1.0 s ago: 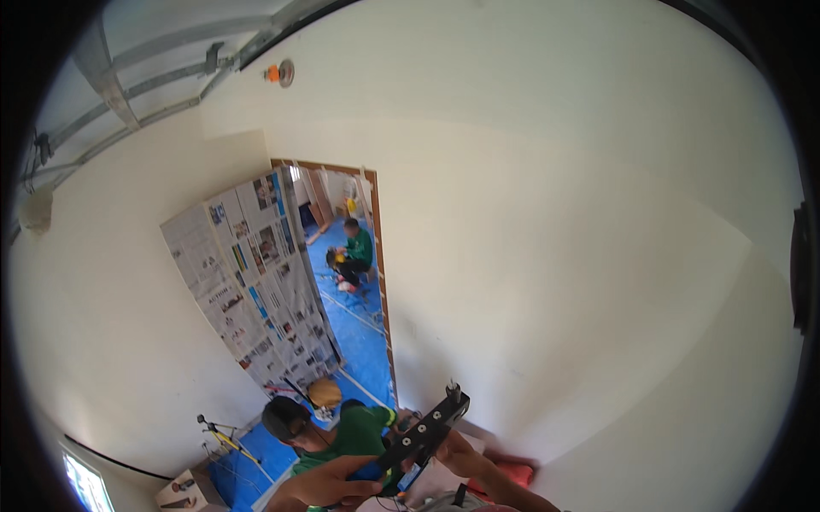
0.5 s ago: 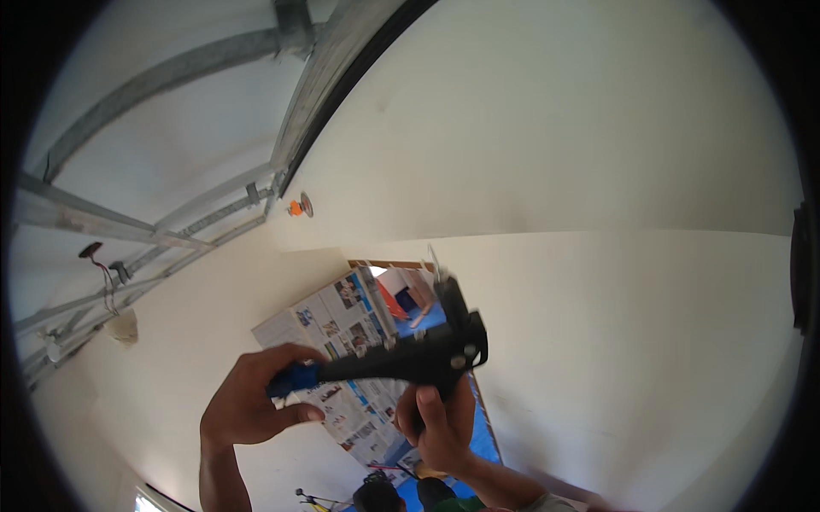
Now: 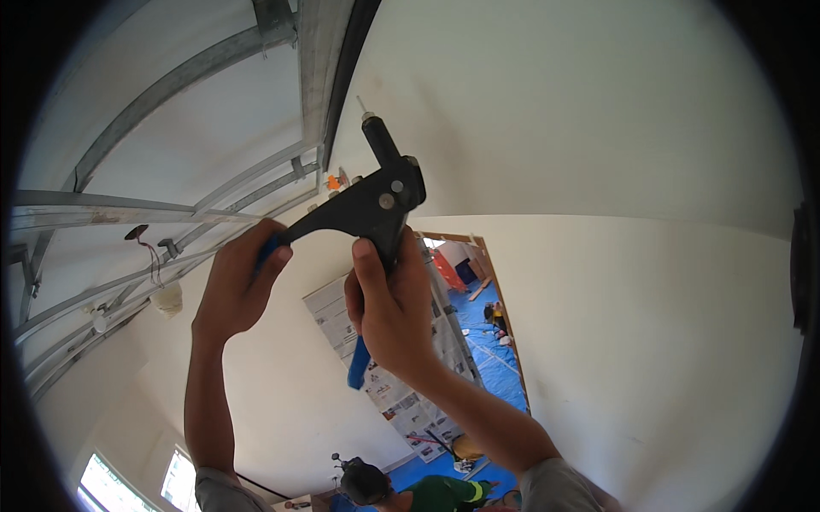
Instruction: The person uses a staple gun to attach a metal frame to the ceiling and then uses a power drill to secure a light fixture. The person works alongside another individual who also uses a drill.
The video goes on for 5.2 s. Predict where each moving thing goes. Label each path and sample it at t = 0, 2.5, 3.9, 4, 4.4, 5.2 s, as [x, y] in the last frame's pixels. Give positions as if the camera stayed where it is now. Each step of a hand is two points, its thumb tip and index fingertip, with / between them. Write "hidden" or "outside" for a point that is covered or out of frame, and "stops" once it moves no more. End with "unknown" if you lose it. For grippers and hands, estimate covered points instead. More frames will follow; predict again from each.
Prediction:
black hand riveter with blue grips: [365, 211] [392, 182] [440, 181] [439, 176] [403, 180] [439, 180]
right hand: [357, 239]/[360, 253] [430, 149]/[411, 138] [471, 161]/[410, 129] [463, 157]/[408, 127] [436, 140]/[407, 121] [467, 157]/[416, 130]

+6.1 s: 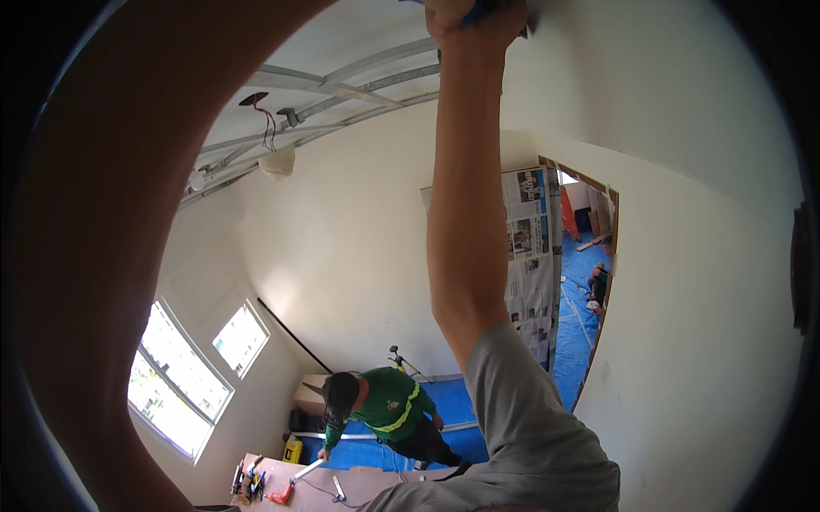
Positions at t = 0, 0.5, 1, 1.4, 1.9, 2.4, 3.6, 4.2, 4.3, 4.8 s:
black hand riveter with blue grips: [480, 10] [484, 38] [460, 11] [451, 196] [491, 453] [517, 468] outside [395, 511] [383, 510] [358, 503]
left hand: [445, 2]/outside outside [370, 18]/outside [412, 286]/[370, 210] [462, 469]/[462, 465] [456, 473]/[453, 468] outside outside outside outside
right hand: outside [534, 2]/outside outside [499, 168]/[445, 172] [504, 437]/[483, 431] [499, 450]/[487, 446] outside outside outside outside

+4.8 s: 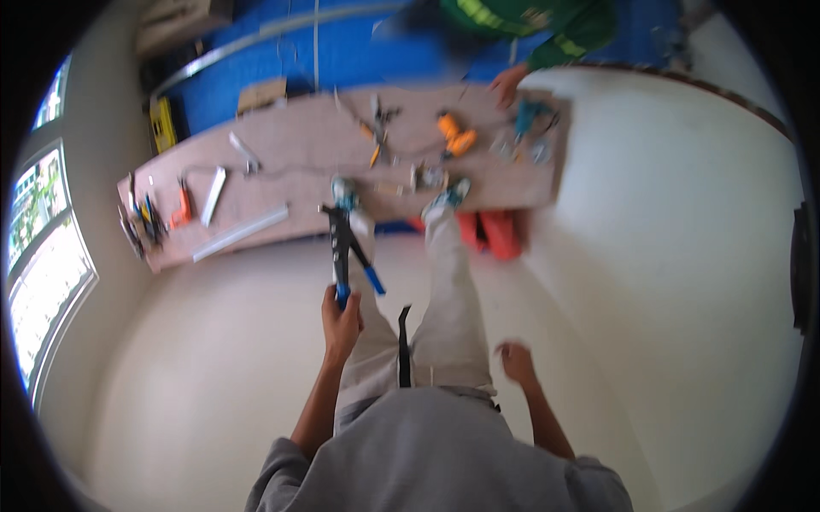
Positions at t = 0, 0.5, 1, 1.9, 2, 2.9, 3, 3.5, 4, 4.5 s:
black hand riveter with blue grips: [341, 246] [327, 223] [352, 267] [415, 300] [419, 302] [424, 298] [436, 294] [577, 269] [641, 210] [665, 141]
left hand: [355, 290]/[350, 291] [339, 290]/[322, 271] [355, 312]/[340, 292] [407, 362]/[387, 341] [415, 366]/[391, 348] [419, 358]/[397, 342] [431, 355]/[408, 342] [563, 331]/[541, 319] [624, 268]/[604, 250] [661, 172]/[647, 134]
right hand: [499, 349]/[498, 346] [483, 323]/[479, 312] [474, 316]/[474, 306] [507, 299]/[503, 300] [520, 296]/[514, 297] [535, 316]/[531, 308] [539, 313]/[535, 305] [576, 321]/[570, 312] [606, 332]/[601, 317] [605, 311]/[602, 303]

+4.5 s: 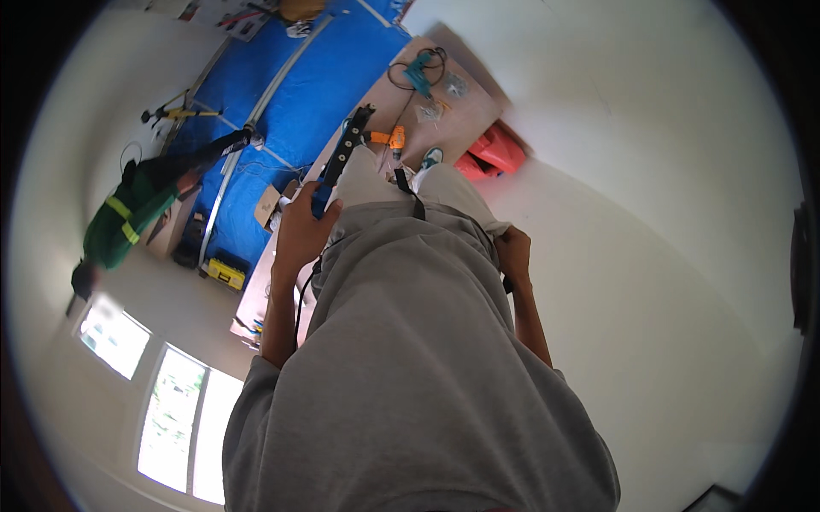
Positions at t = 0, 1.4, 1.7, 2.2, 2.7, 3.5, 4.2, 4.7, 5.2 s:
black hand riveter with blue grips: [342, 152] [446, 126] [445, 137] [442, 203] [459, 184] [444, 138] [440, 138] [440, 138] hidden
teal corded power drill: [418, 73] [418, 73] [418, 73] [418, 73] [418, 73] [418, 73] [397, 103] [250, 225] [261, 377]
small silver blind rivet: hidden [529, 87] [540, 97] [524, 169] [504, 168] [461, 124] [459, 120] hidden hidden
left hand: [340, 201]/[321, 182] [417, 188]/[399, 161] [415, 199]/[399, 170] [410, 269]/[390, 228] [425, 223]/[419, 202] [419, 142]/[422, 137] [398, 109]/[414, 91] [282, 251]/[261, 192] outside
right hand: [495, 235]/[492, 228] [527, 89]/[532, 76] [527, 97]/[533, 88] [521, 166]/[522, 155] [490, 193]/[492, 180] [448, 135]/[462, 136] [460, 161]/[476, 153] [467, 196]/[476, 178] [367, 407]/[400, 479]

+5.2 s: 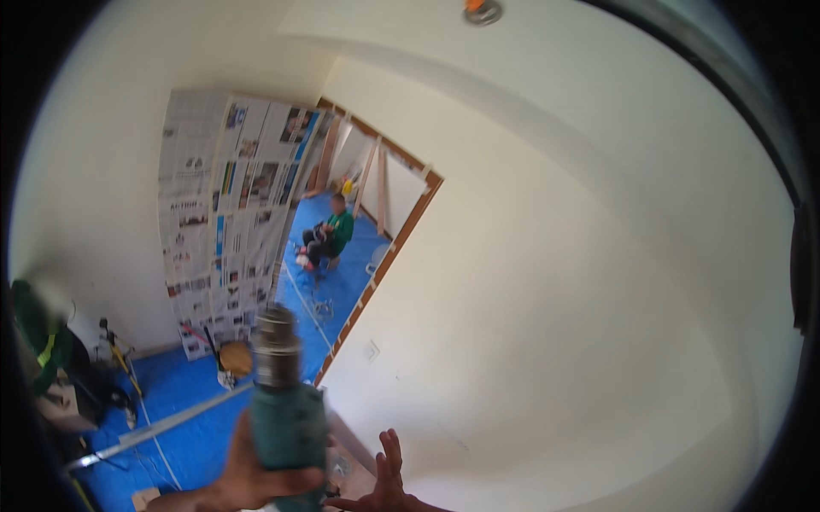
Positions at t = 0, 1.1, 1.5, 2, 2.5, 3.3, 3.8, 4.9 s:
teal corded power drill: [288, 429] [443, 260] [392, 180] [403, 96] [401, 186] [397, 84] [398, 73] [400, 92]
left hand: [320, 478]/[306, 397] [553, 41]/[593, 36] [534, 44]/[563, 22] [537, 32]/[559, 34] [507, 42]/[517, 27] [506, 28]/[513, 25] stops
right hand: [335, 489]/[375, 451] [426, 262]/[431, 242] [410, 199]/[420, 181] [458, 115]/[470, 105] [423, 185]/[431, 162] [464, 108]/[466, 94] [480, 107]/[471, 85] [459, 105]/[463, 95]

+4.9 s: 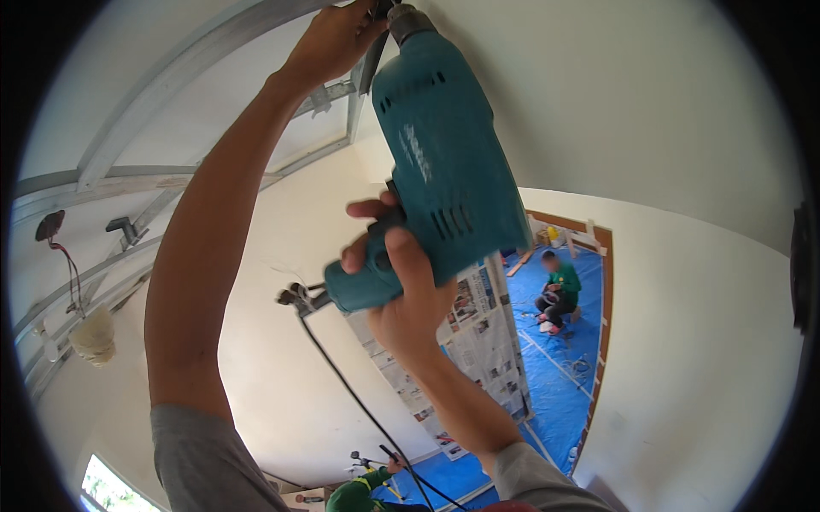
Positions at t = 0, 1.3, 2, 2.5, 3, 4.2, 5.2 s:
teal corded power drill: [442, 166] [594, 100] [565, 83] [555, 80] [549, 83] [566, 75] [564, 75]
left hand: [371, 24]/[371, 13] outside outside stops
right hand: [383, 230]/[388, 191] [709, 222]/[627, 114] [637, 199]/[564, 126] [625, 199]/[552, 130] [609, 201]/[566, 144] [632, 203]/[596, 151] [627, 191]/[592, 159]

